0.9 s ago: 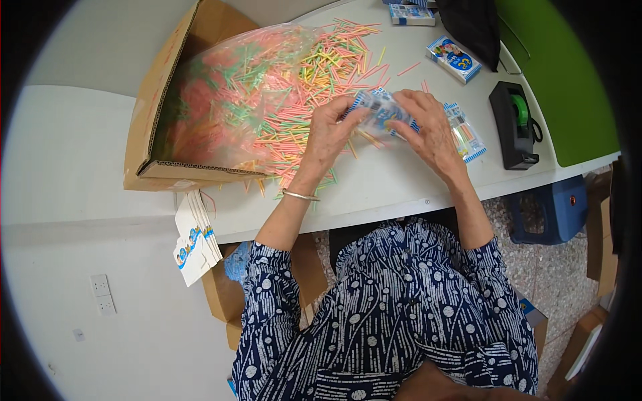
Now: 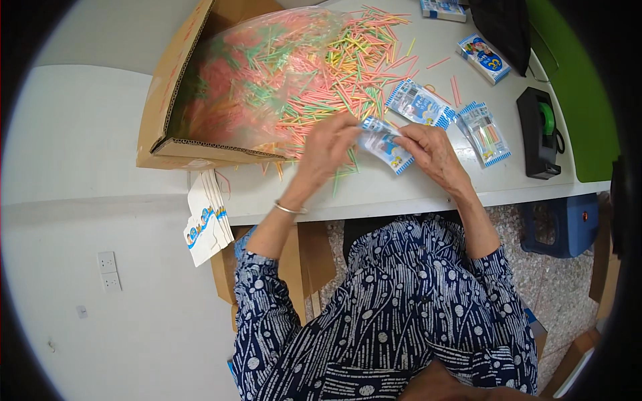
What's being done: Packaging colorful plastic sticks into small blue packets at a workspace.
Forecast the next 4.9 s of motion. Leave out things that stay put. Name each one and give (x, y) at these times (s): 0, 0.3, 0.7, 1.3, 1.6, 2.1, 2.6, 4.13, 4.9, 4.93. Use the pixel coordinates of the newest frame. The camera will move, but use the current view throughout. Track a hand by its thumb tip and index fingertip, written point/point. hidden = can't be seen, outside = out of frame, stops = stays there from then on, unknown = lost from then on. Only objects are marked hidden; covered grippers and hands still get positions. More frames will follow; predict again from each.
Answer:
small blue and clear packet: (386, 143) (387, 139) (386, 140) (385, 82) (388, 72) (385, 72) (358, 78) (395, 121) (417, 141) (416, 141)
small bunch of colorful plastic sticks: hidden hidden hidden (318, 75) (348, 90) (350, 95) (333, 90) (396, 128) (412, 147) (411, 147)
left hand: (351, 133)/(351, 125) (311, 139)/(315, 118) (314, 128)/(317, 111) (323, 76)/(330, 82) (355, 82)/(356, 79) (354, 87)/(360, 83) (321, 80)/(336, 83) (382, 112)/(376, 91) (411, 127)/(409, 104) (411, 129)/(409, 106)
right hand: (399, 141)/(403, 138) (404, 135)/(409, 134) (403, 137)/(409, 136) (387, 94)/(378, 96) (379, 82)/(367, 79) (380, 83)/(372, 81) (372, 82)/(364, 83) (403, 120)/(392, 117) (414, 143)/(413, 145) (414, 145)/(413, 146)

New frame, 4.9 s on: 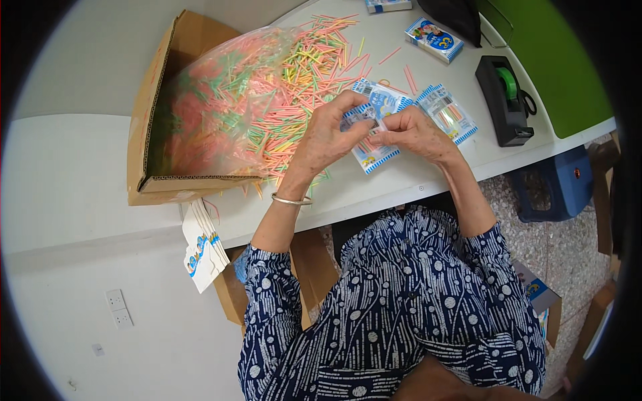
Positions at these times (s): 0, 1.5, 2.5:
small blue and clear packet: (367, 138) (450, 116) (450, 116)
small blue and clear packet: (383, 101) (356, 105) (379, 103)
small bunch of colorful plastic sticks: (369, 144) (452, 122) hidden
left hand: (369, 127)/(364, 105) (343, 101)/(346, 96) (311, 185)/(308, 148)
right hand: (376, 142)/(376, 143) (372, 109)/(373, 92) (393, 101)/(396, 105)

